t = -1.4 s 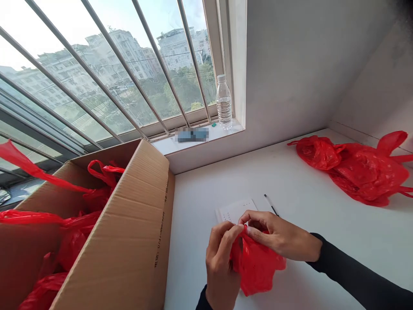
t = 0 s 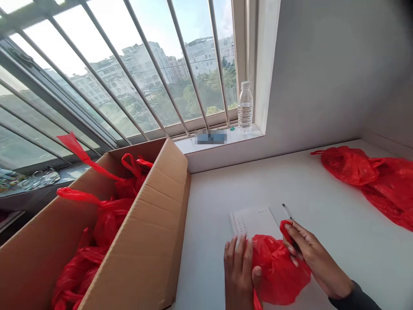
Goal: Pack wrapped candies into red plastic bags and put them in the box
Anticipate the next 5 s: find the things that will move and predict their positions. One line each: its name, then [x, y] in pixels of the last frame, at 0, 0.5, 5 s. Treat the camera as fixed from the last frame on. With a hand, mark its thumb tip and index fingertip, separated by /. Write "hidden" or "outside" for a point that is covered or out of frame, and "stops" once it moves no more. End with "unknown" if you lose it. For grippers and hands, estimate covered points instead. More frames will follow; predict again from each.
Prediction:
red plastic bag of candies: [279, 270] [271, 244] hidden
left hand: [255, 265]/[253, 241] [254, 248]/[258, 238] unknown
right hand: [286, 225]/[289, 240] [290, 223]/[283, 222] [276, 226]/[269, 232]

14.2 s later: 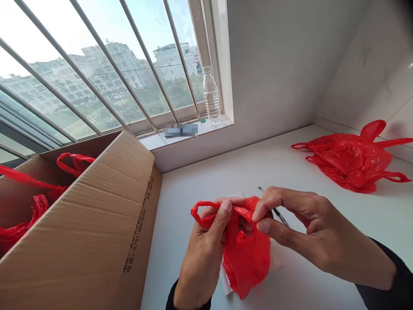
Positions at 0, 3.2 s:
right hand: [258, 227]/[258, 233] outside

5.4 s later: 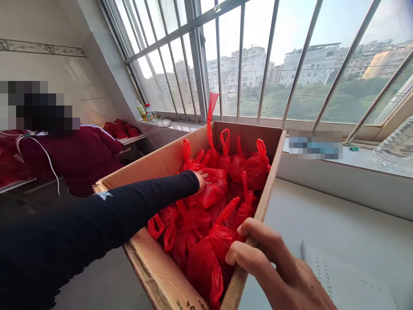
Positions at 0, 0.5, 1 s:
red plastic bag of candies: [212, 187] [220, 185] [213, 187]
left hand: [211, 191]/[213, 185] [228, 206]/[234, 194] [210, 193]/[212, 189]

